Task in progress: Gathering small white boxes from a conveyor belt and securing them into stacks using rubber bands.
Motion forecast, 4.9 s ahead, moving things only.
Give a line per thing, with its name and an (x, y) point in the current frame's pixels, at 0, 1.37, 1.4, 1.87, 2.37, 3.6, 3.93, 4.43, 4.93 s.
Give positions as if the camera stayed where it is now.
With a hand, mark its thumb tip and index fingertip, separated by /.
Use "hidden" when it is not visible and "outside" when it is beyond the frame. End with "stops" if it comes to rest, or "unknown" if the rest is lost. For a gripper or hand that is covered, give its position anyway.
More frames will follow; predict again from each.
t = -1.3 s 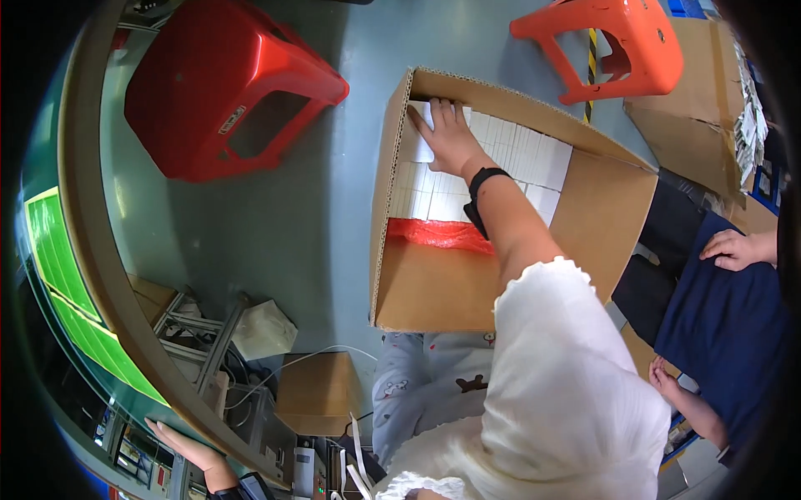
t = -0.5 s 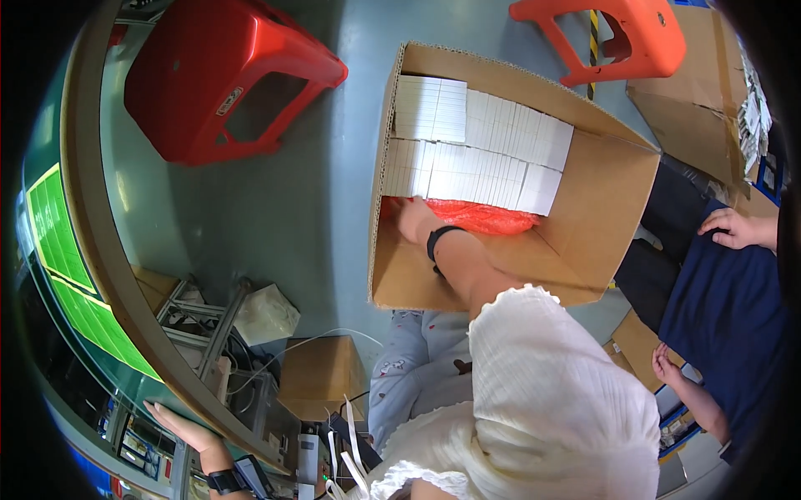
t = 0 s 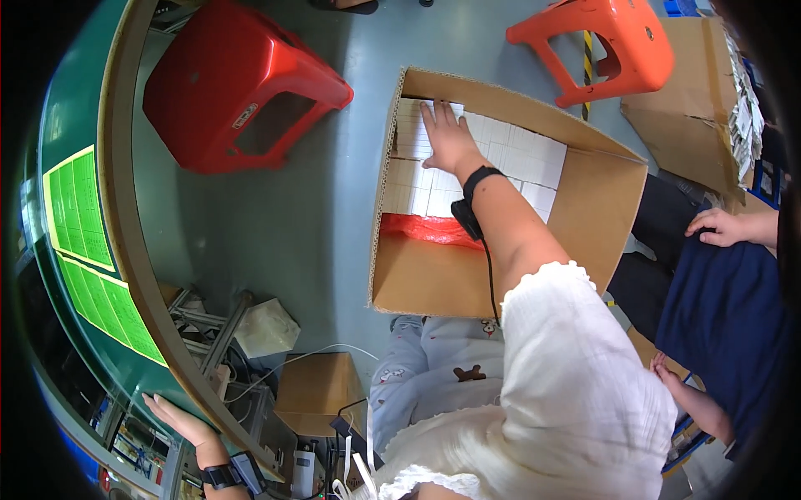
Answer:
large open cardboard carton: (498, 197) (498, 197) (498, 197) (498, 197) (498, 197) (505, 204) (504, 227) (508, 220) (513, 214)
left hand: (154, 397)/(142, 394) (153, 398)/(142, 393) (153, 398)/(142, 394) (156, 401)/(145, 397) (164, 377)/(149, 380) (152, 365)/(135, 345) (158, 355)/(131, 344) (154, 353)/(128, 344) unknown
right hand: (428, 158)/(426, 104) (413, 127)/(467, 128) (413, 127)/(465, 127) (440, 143)/(418, 153) (446, 161)/(442, 170) (478, 270)/(491, 271) (460, 307)/(472, 307) (443, 295)/(457, 294) (451, 323)/(464, 320)

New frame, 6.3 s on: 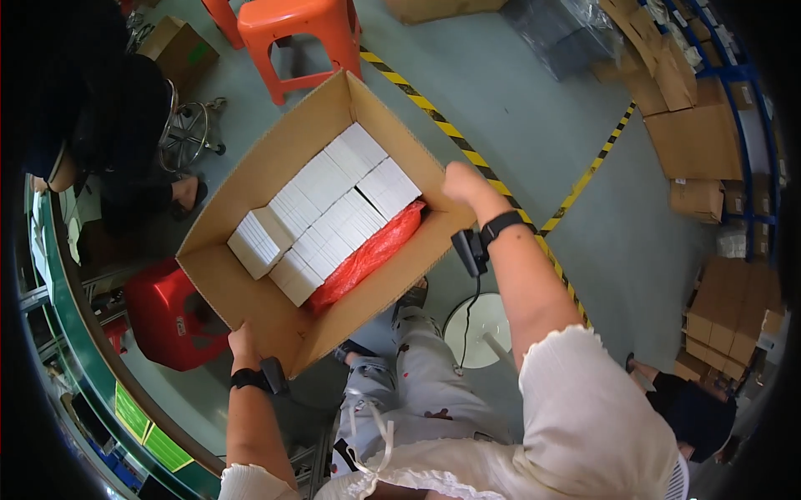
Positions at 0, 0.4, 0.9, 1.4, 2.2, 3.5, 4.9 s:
large open cardboard carton: (325, 225) (350, 239) (400, 244) (387, 242) (367, 264) (447, 246) (498, 263)
orange plastic stool: (300, 37) (300, 37) (300, 37) (300, 37) (300, 37) (300, 37) (289, 26)
left hand: (249, 318)/(252, 322) (259, 315)/(262, 313) (317, 309)/(321, 315) (243, 367)/(240, 345) (174, 408)/(154, 387) (394, 353)/(398, 365) (187, 315)/(189, 314)
right hand: (447, 184)/(446, 181) (495, 241)/(498, 237) (540, 224)/(550, 210) (455, 288)/(463, 271) (345, 316)/(357, 288) (438, 382)/(439, 383) (297, 24)/(301, 22)

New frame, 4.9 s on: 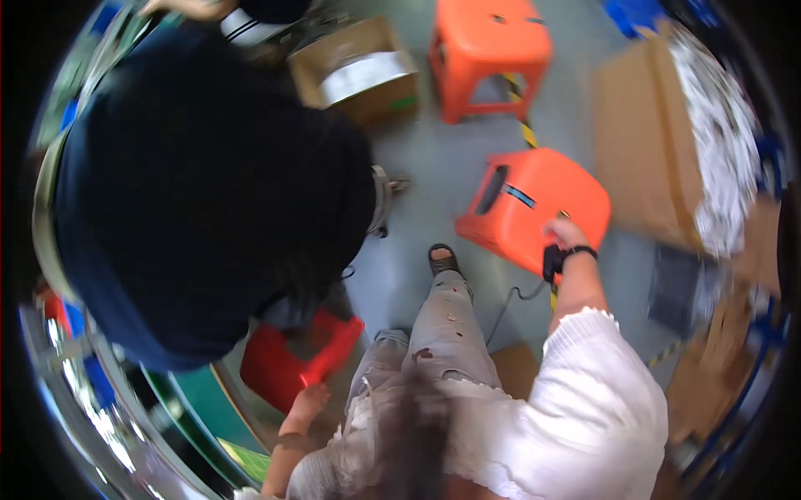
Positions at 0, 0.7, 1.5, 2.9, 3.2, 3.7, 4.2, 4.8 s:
orange plastic stool: (536, 210) (523, 279) (429, 306) hidden hidden hidden hidden hidden
left hand: (325, 403)/(324, 398) (341, 455)/(338, 449) (263, 427)/(241, 418) (265, 426)/(247, 411) (263, 419)/(241, 406) (252, 448)/(234, 445) (283, 466)/(268, 468) (296, 459)/(277, 464)
right hand: (544, 227)/(548, 229) (518, 288)/(535, 284) (427, 308)/(432, 294) (402, 292)/(408, 287) (360, 271)/(365, 265) (357, 287)/(361, 275) (395, 338)/(416, 342) (327, 458)/(347, 455)

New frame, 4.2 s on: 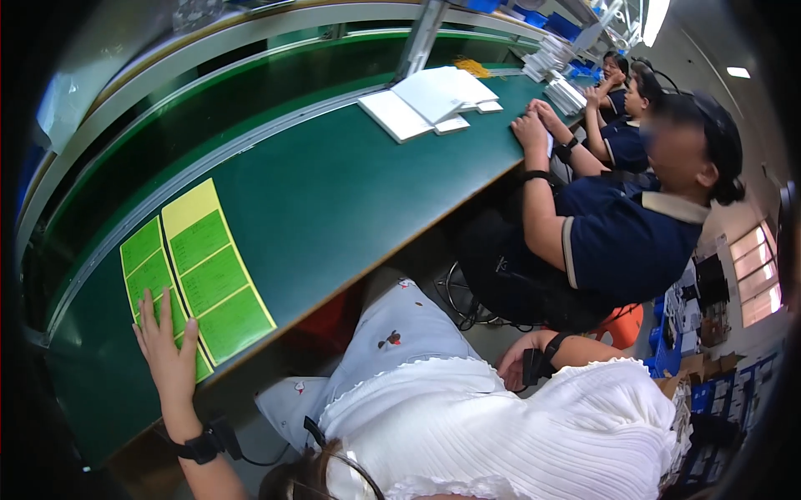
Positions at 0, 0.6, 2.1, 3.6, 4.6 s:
large open cardboard carton: (292, 482) (292, 482) (292, 482) (292, 482) outside
left hand: (187, 325)/(163, 292) (198, 341)/(168, 307) (192, 305)/(168, 285) outside/(416, 498) (434, 462)/(443, 465)
right hand: (497, 374)/(499, 391) (573, 370)/(559, 390) outside/(333, 7) (346, 128)/(337, 128) (342, 149)/(332, 148)

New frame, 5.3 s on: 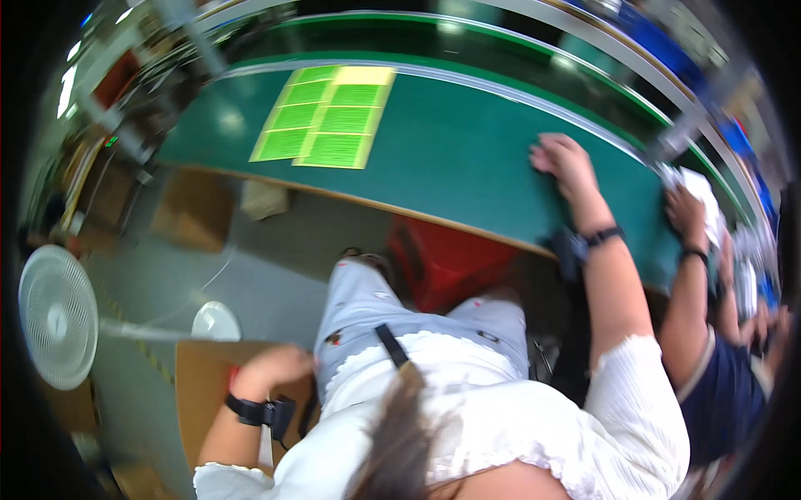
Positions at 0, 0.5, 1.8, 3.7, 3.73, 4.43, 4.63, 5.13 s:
stack of small white boxes: (695, 200) (695, 200) (695, 200) (636, 182) (631, 177) (491, 78) (504, 77) (511, 105)
left hand: (321, 365)/(313, 368) (551, 267)/(540, 269) (521, 138)/(522, 153) (543, 144)/(540, 160) (543, 143)/(541, 159) (500, 78)/(447, 36) (515, 97)/(462, 33) (523, 116)/(481, 55)
right hand: (548, 140)/(542, 137) (523, 104)/(533, 95) (659, 202)/(661, 223) (655, 167)/(648, 190) (641, 159)/(634, 182) (499, 90)/(529, 77) (500, 115)/(535, 65) (569, 97)/(522, 83)

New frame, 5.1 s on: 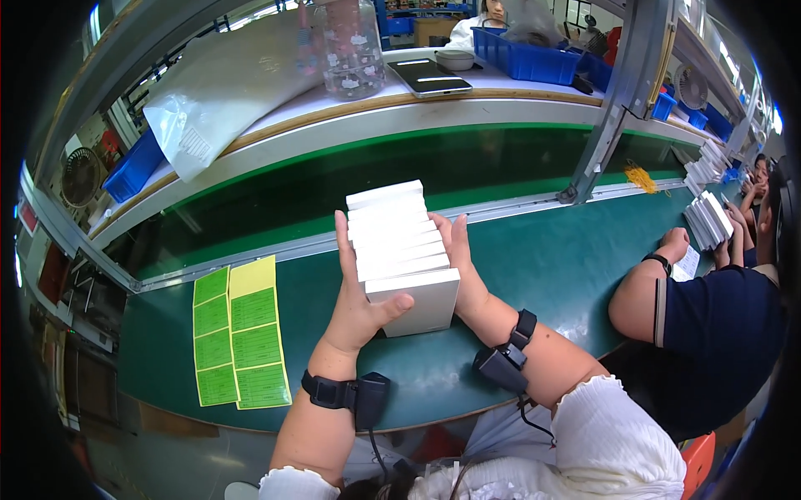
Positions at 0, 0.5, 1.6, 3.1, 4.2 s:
stack of small white boxes: (403, 259) (395, 265) (399, 259) (392, 257) (383, 259)
left hand: (417, 302)/(345, 215) (347, 249)/(378, 236) (395, 279)/(346, 235) (370, 277)/(367, 246) (373, 270)/(306, 212)
right hand: (464, 212)/(406, 214) (423, 224)/(437, 244) (417, 310)/(419, 249) (418, 303)/(438, 214) (414, 319)/(412, 234)

